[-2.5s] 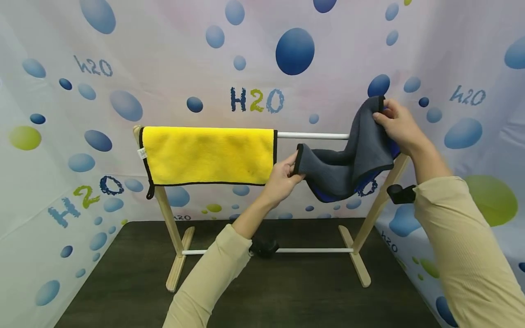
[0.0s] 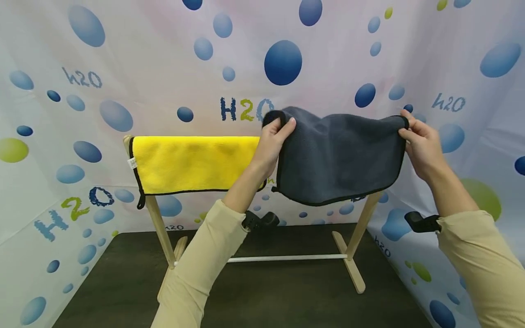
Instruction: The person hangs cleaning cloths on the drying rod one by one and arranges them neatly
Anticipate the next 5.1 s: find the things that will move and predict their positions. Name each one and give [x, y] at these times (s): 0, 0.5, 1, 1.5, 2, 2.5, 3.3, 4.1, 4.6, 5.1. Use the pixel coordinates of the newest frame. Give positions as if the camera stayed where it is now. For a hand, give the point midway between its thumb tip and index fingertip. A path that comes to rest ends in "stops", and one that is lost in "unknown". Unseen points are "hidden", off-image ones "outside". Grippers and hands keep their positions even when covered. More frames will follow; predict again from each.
dark gray cleaning cloth: [339, 157] [339, 164] [341, 156] [343, 148] [337, 146] [346, 166] [344, 167] [334, 168] stops
left hand: [297, 124] [286, 131] [292, 108] [304, 103] [294, 100] [289, 127] [301, 177] [273, 158] [272, 151] [273, 157]

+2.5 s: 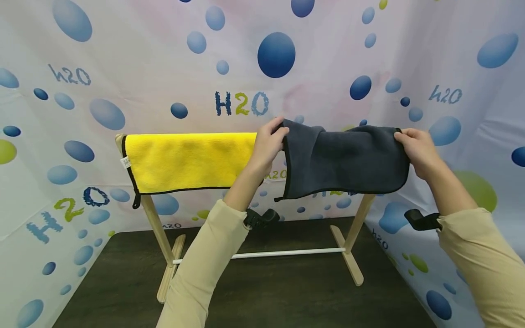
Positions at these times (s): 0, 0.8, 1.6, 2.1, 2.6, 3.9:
dark gray cleaning cloth: [343, 160] [341, 160] [331, 162] stops
left hand: [285, 122] [298, 172] [269, 154] [269, 146] [270, 152] [270, 171]

